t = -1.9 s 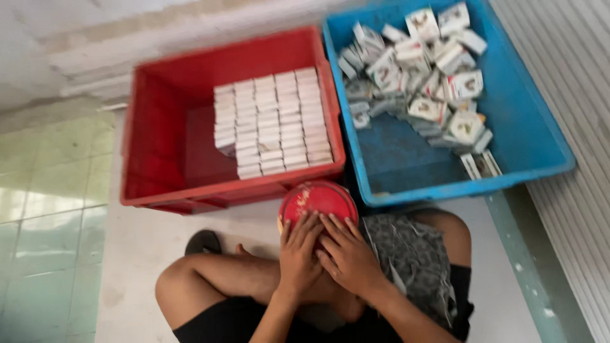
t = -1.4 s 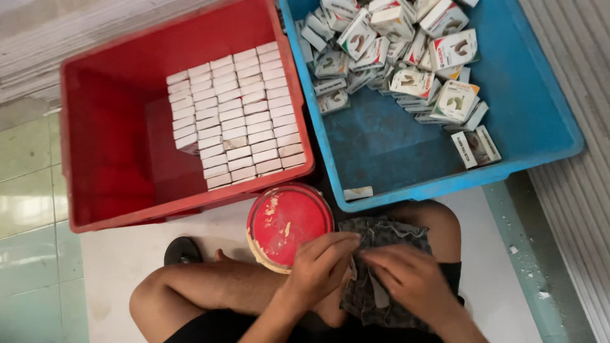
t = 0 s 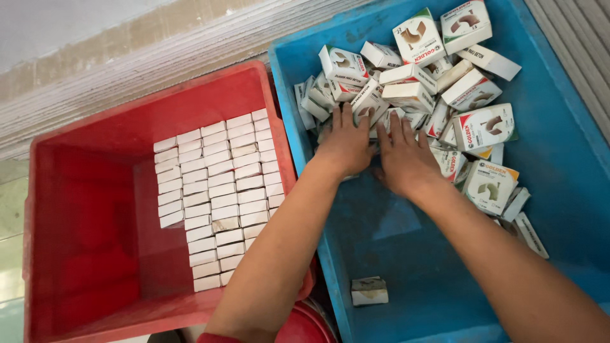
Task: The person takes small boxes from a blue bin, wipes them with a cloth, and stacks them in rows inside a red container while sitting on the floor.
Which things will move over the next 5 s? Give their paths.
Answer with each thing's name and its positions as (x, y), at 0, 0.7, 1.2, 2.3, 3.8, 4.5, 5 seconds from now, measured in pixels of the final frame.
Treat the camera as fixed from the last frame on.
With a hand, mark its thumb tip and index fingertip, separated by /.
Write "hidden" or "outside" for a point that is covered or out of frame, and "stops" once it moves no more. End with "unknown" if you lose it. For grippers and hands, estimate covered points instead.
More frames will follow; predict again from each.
small white Golden cable clip box: (368, 102) (372, 119) (403, 129) (399, 127) outside outside outside
left hand: (374, 148)/(363, 117) (358, 137)/(364, 122) (392, 165)/(402, 89) (385, 160)/(392, 96) outside outside outside/(263, 342)
right hand: (376, 174)/(381, 125) (368, 161)/(379, 115) (394, 161)/(404, 107) (410, 165)/(419, 91) outside outside outside

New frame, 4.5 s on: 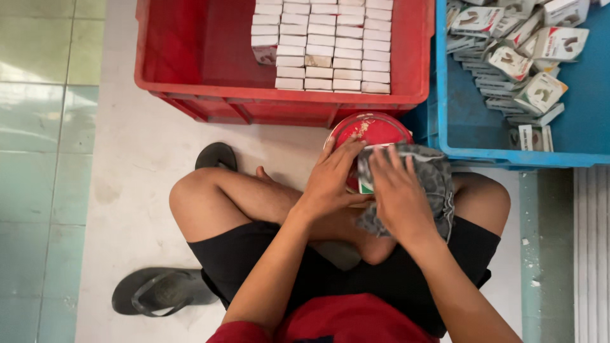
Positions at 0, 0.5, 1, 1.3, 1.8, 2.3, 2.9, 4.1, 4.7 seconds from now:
small white Golden cable clip box: (367, 173) (365, 175) (377, 163) (373, 167) (370, 166) (362, 166) (366, 173) (371, 155) (373, 156)
grey patterned cloth: (415, 189) (402, 192) (402, 204) (403, 200) (403, 196) (399, 197) (404, 179) (405, 190) (406, 192)
left hand: (370, 200)/(366, 144) (365, 195)/(363, 142) (369, 198)/(361, 141) (367, 195)/(362, 142) (376, 196)/(359, 142) (371, 196)/(360, 140) (376, 194)/(364, 139) (364, 200)/(355, 140) (372, 199)/(351, 143)
right hand: (375, 184)/(370, 156) (364, 178)/(361, 151) (383, 210)/(368, 176) (396, 176)/(383, 147) (410, 196)/(404, 174) (391, 199)/(381, 172) (386, 172)/(380, 140) (378, 198)/(369, 173) (376, 203)/(364, 186)

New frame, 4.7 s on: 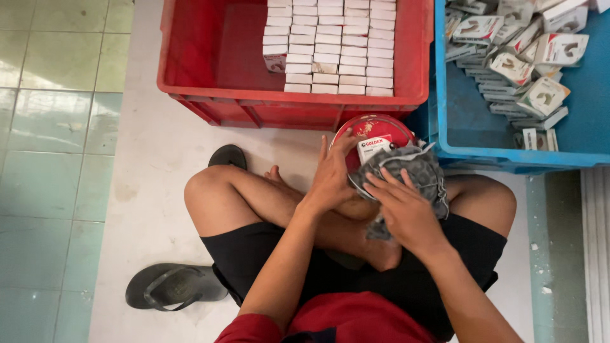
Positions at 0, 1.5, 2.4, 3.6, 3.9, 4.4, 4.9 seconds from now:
small white Golden cable clip box: (376, 153) (364, 160) (366, 162) (369, 162) (371, 159) (394, 144) (387, 151)
grey patterned cloth: (407, 186) (385, 168) (384, 227) (413, 219) (403, 215) (418, 191) (387, 192)
left hand: (375, 195)/(355, 141) (365, 170)/(369, 157) (368, 169)/(362, 154) (343, 161)/(346, 147) (373, 171)/(358, 144) (369, 154)/(384, 137) (369, 156)/(378, 138)
right hand: (378, 196)/(366, 180) (380, 182)/(376, 153) (388, 191)/(380, 161) (403, 180)/(401, 150) (394, 177)/(393, 152) (423, 168)/(428, 127) (393, 166)/(389, 135)

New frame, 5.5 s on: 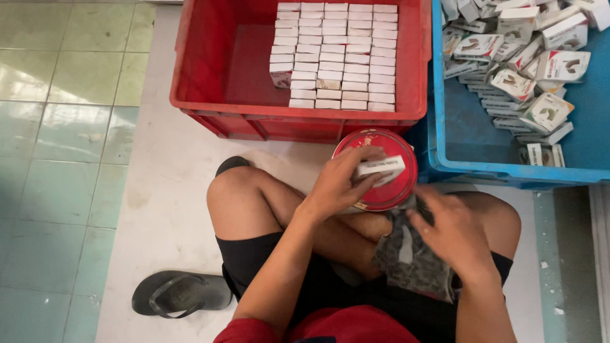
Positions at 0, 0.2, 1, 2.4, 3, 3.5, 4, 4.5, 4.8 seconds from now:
small white Golden cable clip box: (380, 171) (382, 174) (384, 153) (392, 166) stops
left hand: (380, 179)/(380, 152) (398, 182)/(402, 138) (390, 173)/(383, 148) (385, 167)/(383, 164) (384, 171)/(389, 156) (382, 164)/(386, 160) (379, 171)/(381, 155) (377, 162)/(384, 155) (378, 159)/(382, 157)
right hand: (412, 213)/(416, 188) (392, 185)/(398, 152) (373, 178)/(386, 169) (385, 177)/(397, 141) (388, 168)/(390, 154) (385, 173)/(388, 157) (393, 163)/(392, 157) (394, 168)/(393, 156) (384, 174)/(388, 155)

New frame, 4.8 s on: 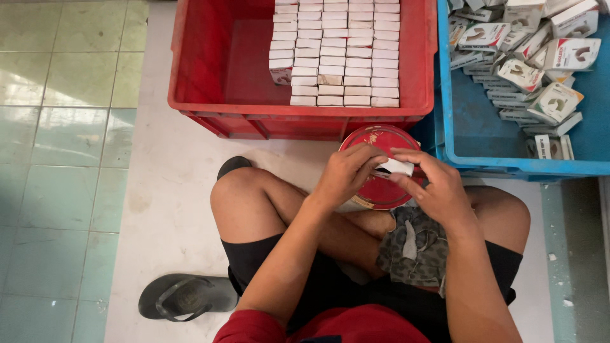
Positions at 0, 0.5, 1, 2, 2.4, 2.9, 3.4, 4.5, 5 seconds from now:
clear bag of white cable clips: hidden hidden hidden (395, 171) (393, 170) (391, 168) (395, 165) (408, 152) (406, 152)
left hand: (384, 160)/(388, 158) (397, 173)/(385, 150) (390, 178)/(393, 163) (361, 164)/(382, 158) (390, 175)/(381, 155) (389, 182)/(392, 153) (390, 178)/(393, 153) (374, 153)/(389, 147) (373, 153)/(387, 144)
right hand: (390, 175)/(394, 156) (416, 154)/(406, 163) (408, 150)/(416, 150) (423, 162)/(420, 156) (414, 168)/(405, 162) (411, 188)/(410, 178) (418, 161)/(416, 162) (440, 136)/(426, 142) (431, 139)/(427, 144)

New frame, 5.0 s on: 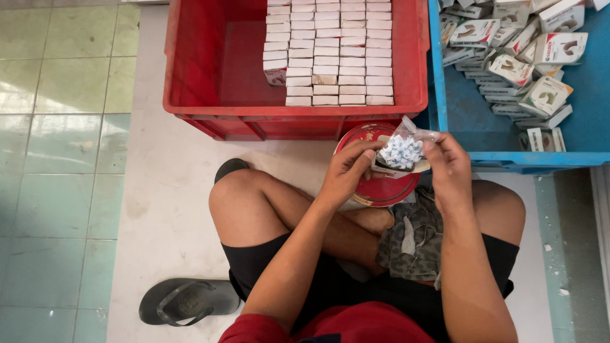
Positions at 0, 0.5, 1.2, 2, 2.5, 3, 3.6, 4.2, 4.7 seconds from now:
left hand: (369, 151)/(382, 142) (371, 152)/(384, 142) (373, 154)/(386, 144) (382, 165)/(371, 139) (376, 160)/(381, 146) (382, 166)/(394, 156) (389, 187)/(384, 129) (378, 196)/(373, 141) (378, 196)/(378, 144)
right hand: (425, 136)/(421, 141) (405, 164)/(418, 151) (390, 177)/(397, 167) (411, 164)/(425, 142) (410, 163)/(410, 155) (410, 165)/(408, 159) (402, 159)/(406, 137) (375, 150)/(402, 126) (407, 144)/(397, 146)

